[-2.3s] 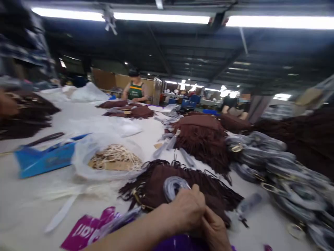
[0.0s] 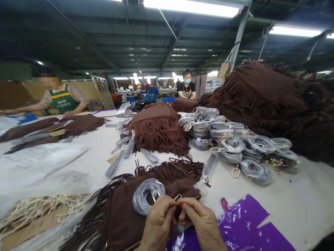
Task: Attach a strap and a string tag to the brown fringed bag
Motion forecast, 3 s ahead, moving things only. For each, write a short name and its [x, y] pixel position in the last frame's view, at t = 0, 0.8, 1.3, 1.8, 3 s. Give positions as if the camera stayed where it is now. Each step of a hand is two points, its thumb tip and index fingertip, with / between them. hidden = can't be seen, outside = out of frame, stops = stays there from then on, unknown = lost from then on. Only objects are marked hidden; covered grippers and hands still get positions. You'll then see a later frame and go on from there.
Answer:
brown fringed bag: [136, 209] [136, 209] [136, 209] [141, 209] [147, 205]
coiled plastic-wrapped strap: [149, 195] [149, 195] [150, 193] [150, 195] outside
left hand: [175, 205]/[180, 212] [174, 207]/[179, 214] [174, 205]/[180, 214] [140, 214]/[153, 209] [129, 200]/[132, 207]
right hand: [183, 204]/[178, 204] [178, 203]/[175, 209] [176, 204]/[176, 213] [182, 210]/[178, 204] [166, 233]/[167, 249]

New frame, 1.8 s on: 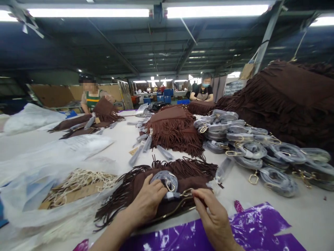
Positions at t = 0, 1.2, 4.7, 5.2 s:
coiled plastic-wrapped strap: [165, 184] [173, 235] hidden hidden
left hand: [157, 198]/[168, 197] [150, 183]/[152, 190] [84, 190]/[93, 187] [92, 185]/[93, 184]
right hand: [195, 200]/[191, 195] [180, 215]/[180, 228] unknown

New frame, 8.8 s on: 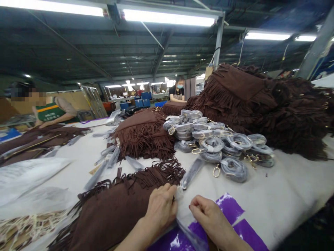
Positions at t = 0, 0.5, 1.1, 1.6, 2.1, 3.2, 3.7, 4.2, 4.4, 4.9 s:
brown fringed bag: [121, 211] [123, 209] [116, 212] [117, 211] [116, 212] [110, 218] stops
cardboard string tag: hidden hidden hidden hidden hidden [174, 223] [180, 225] [182, 224] [182, 225] [181, 219]
left hand: [173, 201]/[177, 197] [173, 205]/[178, 196] [167, 201]/[168, 189] [166, 202]/[167, 192] [165, 204]/[171, 203] [158, 195]/[160, 197] [156, 192]/[156, 198] [165, 200]/[168, 201] [165, 201]/[166, 204] [166, 200]/[165, 203]
right hand: [191, 208]/[195, 217] [176, 198]/[174, 204] [178, 201]/[176, 207] [175, 202]/[172, 206] [174, 203]/[173, 211] unknown

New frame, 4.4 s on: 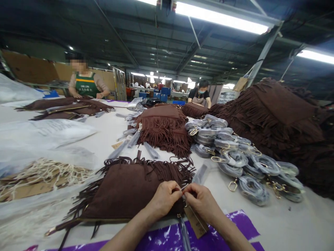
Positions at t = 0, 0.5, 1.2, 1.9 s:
cardboard string tag: [196, 220] [196, 214] [196, 218] [192, 228]
left hand: [181, 193]/[181, 197] [186, 192]/[182, 195] [186, 194]/[185, 198] [188, 203]/[187, 205]
right hand: [187, 193]/[184, 197] [199, 219]/[199, 206] [198, 213]/[195, 217] [196, 200]/[197, 208]

